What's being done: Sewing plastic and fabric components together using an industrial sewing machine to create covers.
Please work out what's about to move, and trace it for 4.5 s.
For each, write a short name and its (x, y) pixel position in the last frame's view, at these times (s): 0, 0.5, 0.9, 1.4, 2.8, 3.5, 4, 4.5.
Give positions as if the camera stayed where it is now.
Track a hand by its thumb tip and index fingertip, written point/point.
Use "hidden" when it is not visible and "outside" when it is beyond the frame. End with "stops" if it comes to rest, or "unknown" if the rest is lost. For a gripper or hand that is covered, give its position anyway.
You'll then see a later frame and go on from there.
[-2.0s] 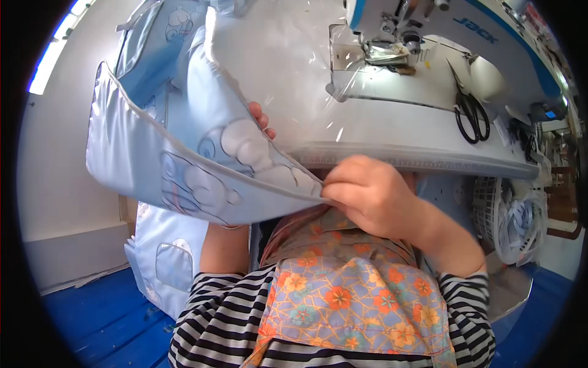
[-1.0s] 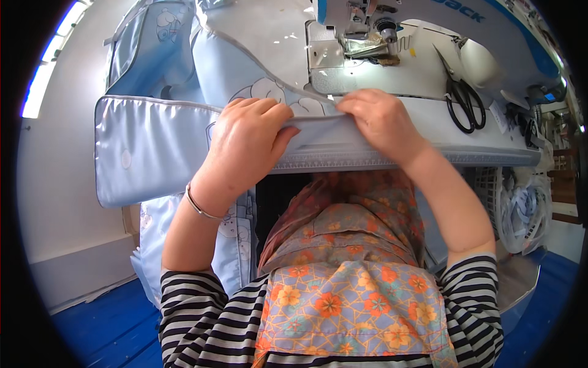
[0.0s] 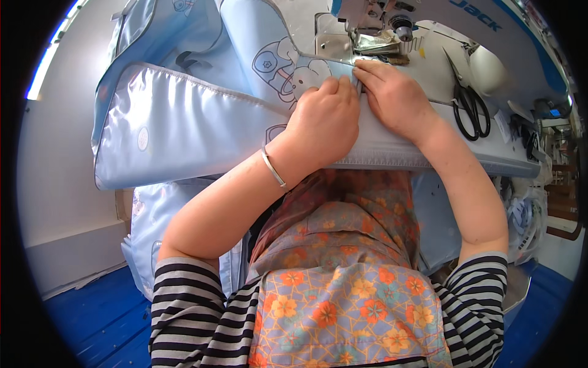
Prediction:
light blue cover with bound edges: (207, 92) (214, 83) (212, 78) (211, 79) (192, 73) (194, 95) stops
black scissors: (469, 103) (469, 103) (469, 103) (463, 97) (343, 86) (399, 162) (381, 140) (377, 138)
left hand: (347, 119)/(346, 103) (352, 96)/(350, 83) (348, 88)/(346, 70) (338, 80)/(345, 64) (314, 56)/(328, 45) (305, 126)/(304, 115) (317, 97)/(320, 94) (316, 100)/(322, 94)
right hand: (370, 88)/(357, 70) (376, 79)/(367, 61) (407, 41)/(406, 34) (469, 110)/(473, 99) (364, 63)/(334, 80) (392, 170)/(392, 146) (397, 161)/(389, 119) (389, 156)/(381, 121)

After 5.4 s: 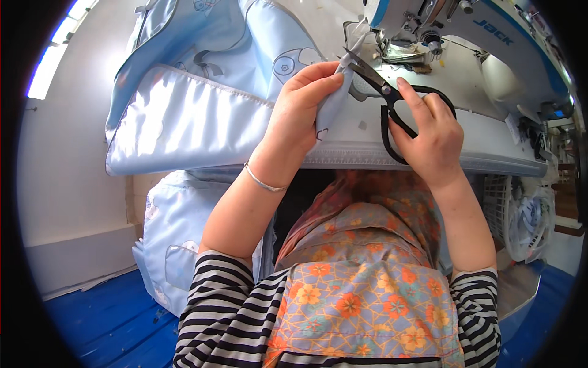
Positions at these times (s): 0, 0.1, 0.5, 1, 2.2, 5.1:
light blue cover with bound edges: (216, 87) (216, 87) (210, 84) (213, 79) (242, 8) hidden
black scissors: (397, 101) (396, 101) (461, 113) (480, 124) stops
light blue fabric panel with pocket: (175, 235) (175, 235) (175, 235) (175, 235) (175, 235) (218, 140)
left hand: (338, 75)/(346, 68) (337, 76)/(347, 68) (303, 78)/(318, 60) (295, 89)/(314, 70) (210, 20)/(211, 11) (337, 43)/(325, 27)
right hand: (398, 121)/(400, 80) (398, 121)/(397, 82) (465, 132)/(469, 100) (428, 100)/(421, 86) (342, 119)/(318, 93) (499, 238)/(504, 231)

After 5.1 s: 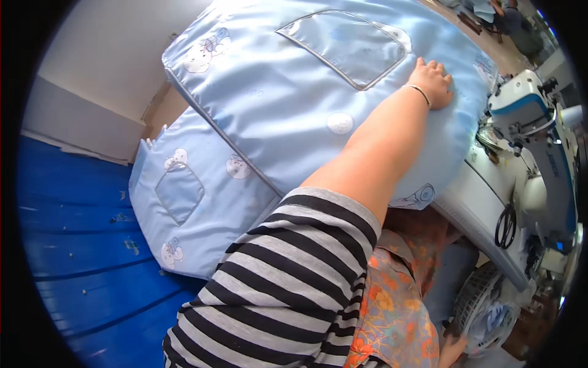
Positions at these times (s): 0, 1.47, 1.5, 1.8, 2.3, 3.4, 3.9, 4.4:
light blue fabric panel with pocket: (322, 97) (338, 77) (337, 77) (336, 82) (332, 78) (488, 226) stops
clear plastic sheet: hidden (418, 367) (418, 367) outside (412, 362) outside (481, 364) (466, 362)
left hand: (451, 93)/(447, 74) (398, 35)/(389, 21) (399, 35)/(390, 21) (402, 37)/(393, 24) (399, 36)/(390, 21) (486, 364)/(507, 333) (508, 349)/(505, 348) (519, 330)/(509, 333)
right hand: (463, 326)/(470, 322) (393, 347)/(404, 345) (393, 348)/(404, 346) (396, 351)/(400, 352) (432, 348)/(431, 347) unknown

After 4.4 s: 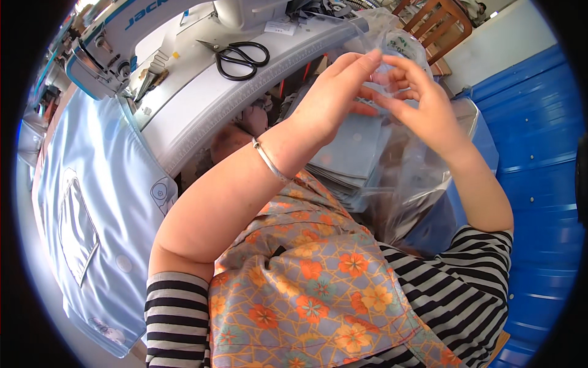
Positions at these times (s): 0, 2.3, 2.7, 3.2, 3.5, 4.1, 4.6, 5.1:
light blue fabric panel with pocket: (101, 212) (101, 212) (101, 212) (81, 228) (90, 199) (96, 173) (69, 243) (89, 238)
clear plastic sheet: (404, 147) (123, 235) (109, 249) (101, 228) (123, 200) (129, 179) (128, 211) (141, 229)
left hand: (376, 52)/(384, 68) (74, 313)/(74, 309) (96, 328)/(88, 331) (91, 148)/(82, 138) (95, 98)/(87, 104) (106, 70)/(99, 72) (94, 122)/(94, 127) (131, 111)/(126, 112)
right hand: (387, 98)/(382, 62) (138, 236)/(108, 231) (128, 155)/(118, 135) (180, 236)/(174, 232) (124, 159)/(114, 146) (126, 151)/(115, 145) (124, 131)/(114, 115) (141, 156)/(133, 155)

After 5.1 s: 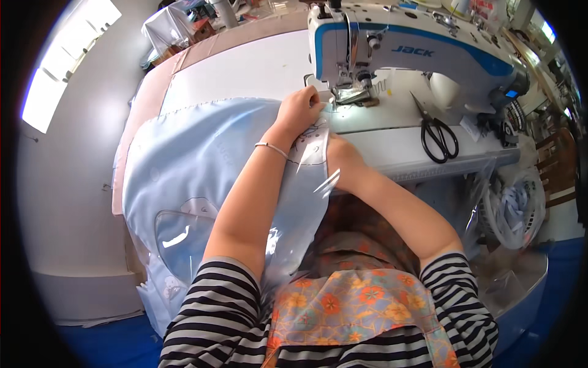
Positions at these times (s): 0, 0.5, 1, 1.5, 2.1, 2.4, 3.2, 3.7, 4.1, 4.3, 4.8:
light blue fabric panel with pocket: (221, 184) (229, 191) (227, 186) (231, 189) (245, 193) (248, 193) (255, 192) (251, 179) (248, 167) (249, 160) (248, 156)
clear plastic sheet: (266, 207) (269, 213) (265, 212) (266, 217) (286, 219) (290, 219) (283, 216) (280, 217) (276, 203) (273, 194) (267, 184)
left hand: (322, 106)/(316, 102) (321, 102)/(319, 100) (328, 101)/(324, 99) (329, 125)/(331, 114) (338, 122)/(340, 111) (333, 115)/(335, 110) (346, 141)/(345, 118) (346, 148)/(340, 122) (350, 153)/(342, 125) (349, 147)/(343, 123) (347, 140)/(344, 118)
right hand: (315, 154)/(308, 147) (335, 168)/(328, 164) (328, 180)/(324, 173) (338, 185)/(325, 173) (363, 173)/(351, 168) (364, 167)/(353, 161) (364, 213)/(353, 209) (364, 195)/(350, 188) (366, 188)/(351, 179) (372, 181)/(355, 174) (369, 179)/(354, 170)

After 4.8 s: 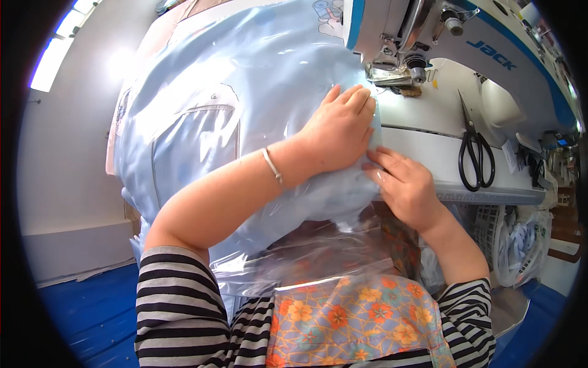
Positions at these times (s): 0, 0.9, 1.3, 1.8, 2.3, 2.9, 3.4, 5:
light blue fabric panel with pocket: (248, 124) (234, 113) (242, 121) (235, 119) (246, 135) (246, 135) (244, 140) (250, 130)
clear plastic sheet: (262, 170) (278, 179) (279, 174) (277, 173) (278, 192) (278, 192) (279, 193) (278, 171)
small clear plastic strip: hidden hidden hidden hidden (520, 159) (329, 126) (331, 124) (305, 64)
left hand: (371, 129)/(372, 100) (343, 139)/(367, 100) (337, 160)/(355, 114) (333, 139)/(350, 120) (332, 102)/(331, 105) (337, 98)/(344, 107) (363, 102)/(365, 97) unknown
right hand: (385, 182)/(371, 170) (270, 241)/(255, 221) (537, 204)/(533, 204) (503, 204)/(506, 203) (527, 165)/(529, 156) (340, 167)/(326, 147) (340, 134)/(347, 98) (382, 115)/(379, 115)

